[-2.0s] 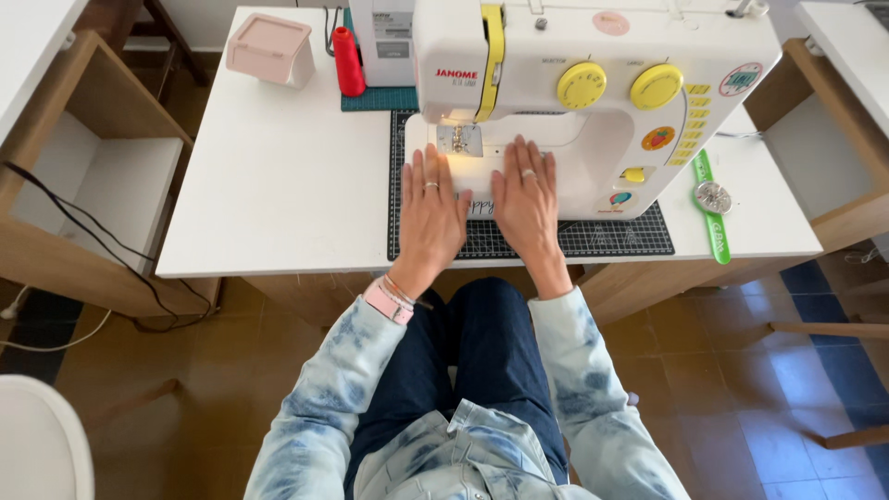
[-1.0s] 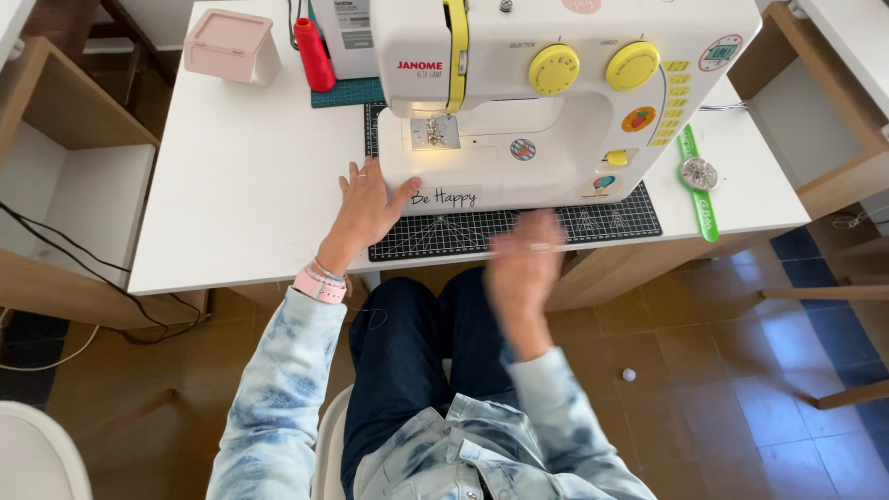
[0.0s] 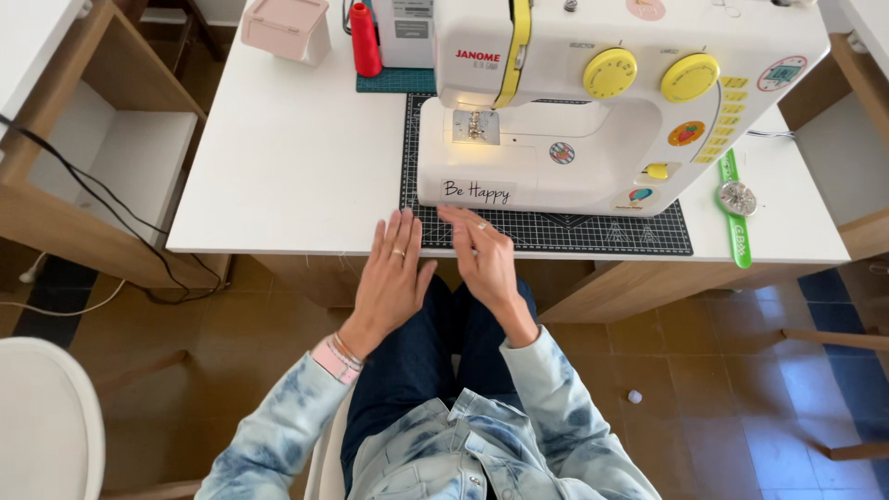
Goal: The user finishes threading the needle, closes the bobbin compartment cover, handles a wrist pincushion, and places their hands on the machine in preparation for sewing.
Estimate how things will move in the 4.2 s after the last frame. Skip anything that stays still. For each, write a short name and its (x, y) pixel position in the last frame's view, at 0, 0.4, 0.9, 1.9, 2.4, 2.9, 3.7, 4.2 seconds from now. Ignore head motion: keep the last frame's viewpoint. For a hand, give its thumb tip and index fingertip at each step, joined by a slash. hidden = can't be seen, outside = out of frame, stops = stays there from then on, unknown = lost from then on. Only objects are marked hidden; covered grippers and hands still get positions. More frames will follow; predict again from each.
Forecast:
left hand: (437, 261)/(421, 219) (425, 264)/(398, 214) (419, 222)/(403, 179) (420, 167)/(410, 135) (388, 150)/(370, 125) (296, 234)/(235, 239) (538, 241)/(573, 212) (535, 243)/(532, 192)
right hand: (459, 227)/(438, 214) (452, 230)/(430, 212) (410, 229)/(399, 197) (387, 220)/(383, 175) (379, 218)/(384, 171) (390, 238)/(393, 191) (532, 299)/(529, 228) (639, 239)/(596, 164)

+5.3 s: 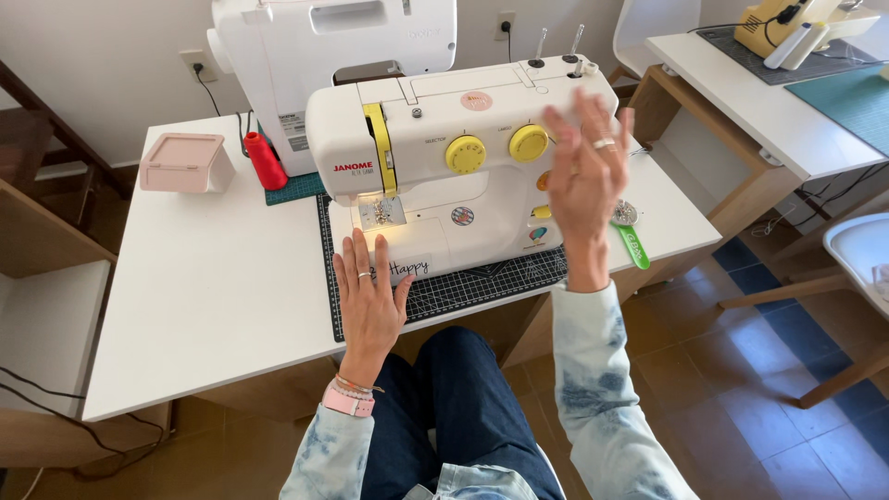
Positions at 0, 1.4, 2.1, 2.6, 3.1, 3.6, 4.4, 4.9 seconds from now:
left hand: (414, 274)/(381, 235) (414, 275)/(379, 236) (412, 274)/(378, 236) (391, 265)/(375, 239) (348, 203)/(330, 181) (321, 241)/(319, 240) (323, 230)/(319, 228) (305, 336)/(320, 319)
right hand: (571, 132)/(550, 109) (486, 196)/(551, 166) (526, 247)/(564, 225) (392, 217)/(391, 195) (429, 181)/(436, 193) (421, 187)/(433, 189) (334, 347)/(332, 332) (331, 327)/(333, 323)

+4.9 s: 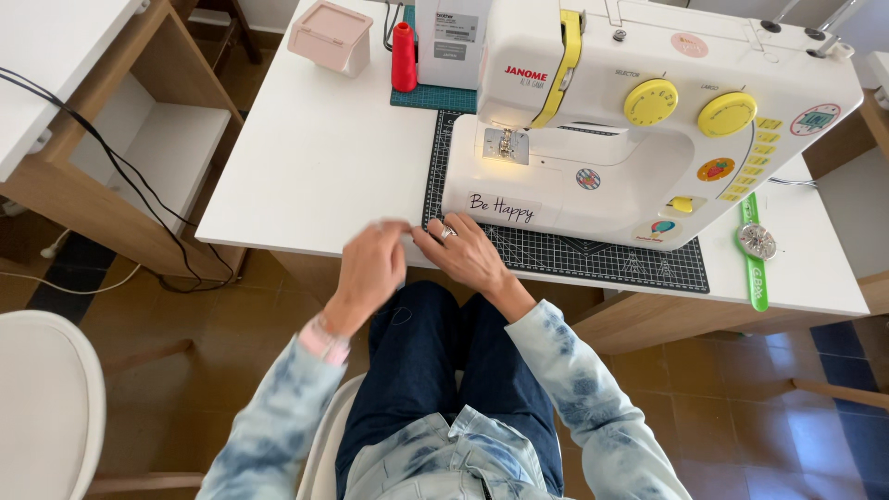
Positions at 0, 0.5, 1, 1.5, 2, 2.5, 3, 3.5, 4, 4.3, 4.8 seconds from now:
left hand: (395, 238)/(411, 228) (414, 219)/(434, 204) (431, 183)/(441, 158) (432, 132)/(439, 109) (310, 184)/(282, 161) (273, 241)/(219, 235) (286, 213)/(229, 190) (347, 203)/(331, 169) (384, 161)/(383, 132) (355, 140)/(352, 116) (162, 230)/(159, 218)
right hand: (421, 240)/(423, 236) (424, 243)/(424, 234) (425, 240)/(428, 241) (423, 242)/(429, 243) (422, 245)/(428, 245) (409, 259)/(418, 240) (389, 254)/(391, 231) (373, 224)/(387, 190) (351, 211)/(368, 180) (350, 213)/(367, 182) (346, 214)/(360, 180)

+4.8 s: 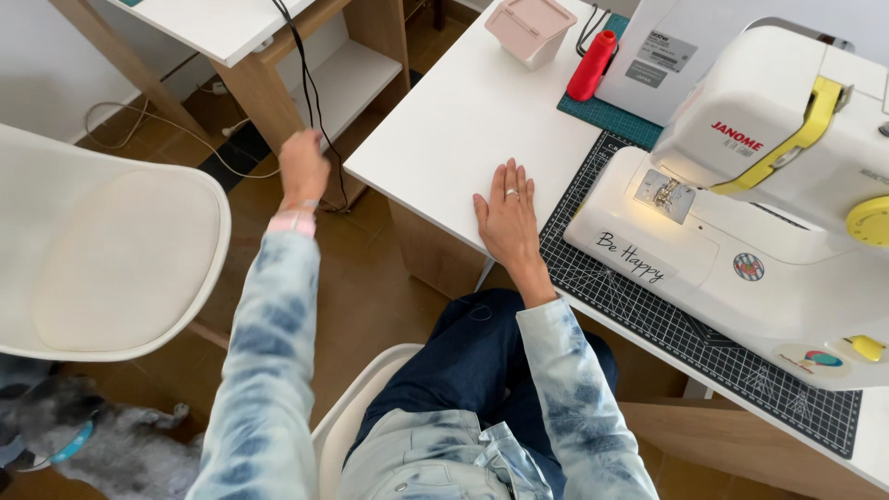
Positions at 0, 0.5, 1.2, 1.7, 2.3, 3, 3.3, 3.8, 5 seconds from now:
green magnetic wrist pincushion: outside outside outside outside outside outside outside outside (731, 286)
left hand: (319, 148)/(321, 137) (457, 202)/(429, 215) (602, 257)/(624, 223) (607, 258)/(626, 223) (636, 333)/(666, 321) (716, 417)/(756, 379) (779, 465)/(821, 419) outside/(877, 436) (631, 305)/(633, 303)
right hand: (474, 195)/(499, 169) (487, 210)/(504, 178) (613, 249)/(630, 221) (711, 339)/(748, 320) (685, 350)/(689, 323) (791, 413)/(805, 396) outside outside (677, 291)/(746, 263)

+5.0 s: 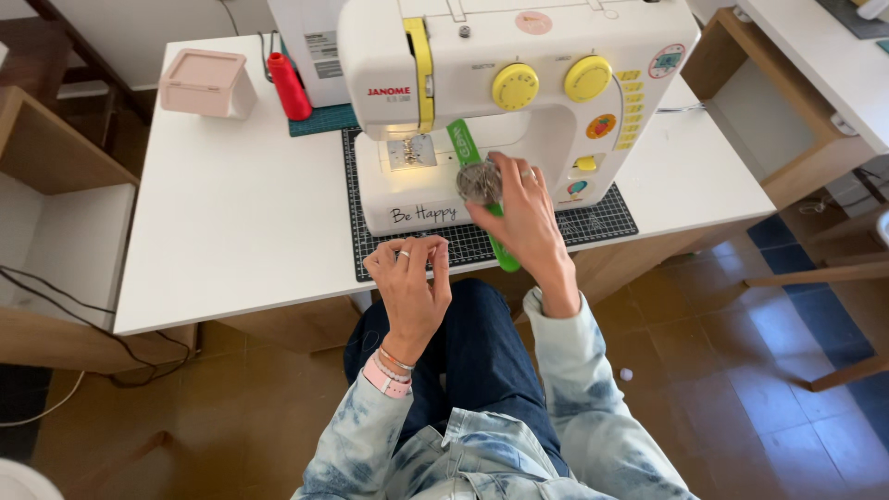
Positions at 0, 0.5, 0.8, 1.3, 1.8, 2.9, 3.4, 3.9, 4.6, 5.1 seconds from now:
green magnetic wrist pincushion: (479, 183) (467, 168) (451, 185) (446, 208) (441, 210) (438, 218) (438, 215) (442, 213) stops
left hand: (442, 245)/(443, 242) (443, 180)/(466, 186) (446, 180)/(454, 177) (436, 206)/(453, 203) (432, 208)/(433, 205) (407, 221)/(421, 207) (410, 213)/(410, 196) (426, 212)/(424, 193) (427, 211)/(428, 191) (429, 212)/(433, 191)
right hand: (470, 208)/(490, 157) (454, 189)/(481, 140) (466, 176)/(479, 145) (468, 172)/(469, 158) (479, 190)/(470, 174) (456, 208)/(459, 195) (457, 206)/(461, 199) (459, 202)/(463, 196) (454, 209)/(454, 209) (466, 215)/(466, 189)

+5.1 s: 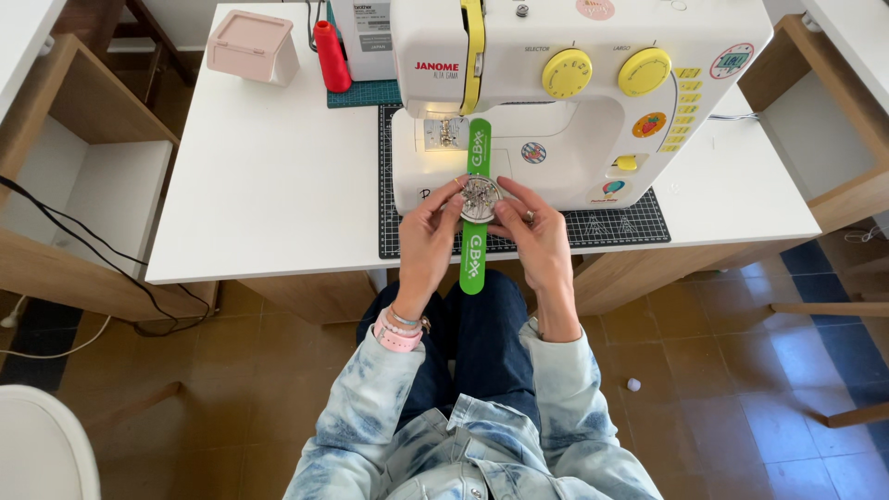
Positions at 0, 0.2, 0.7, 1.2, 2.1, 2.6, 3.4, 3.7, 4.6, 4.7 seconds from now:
left hand: (460, 197)/(466, 176) (474, 203)/(463, 174) (454, 200)/(453, 178) (455, 200)/(447, 186) (472, 194)/(469, 197) (459, 197)/(455, 179) (469, 207)/(461, 188) (461, 202)/(456, 184) (456, 206)/(445, 186) (456, 207)/(448, 186)
right hand: (497, 204)/(499, 178) (495, 204)/(498, 182) (488, 206)/(493, 182) (490, 199)/(499, 188) (488, 197)/(491, 187) (483, 196)/(482, 179) (465, 179)/(466, 181) (473, 166)/(476, 167) (461, 172)/(464, 174) (466, 159)/(465, 162)

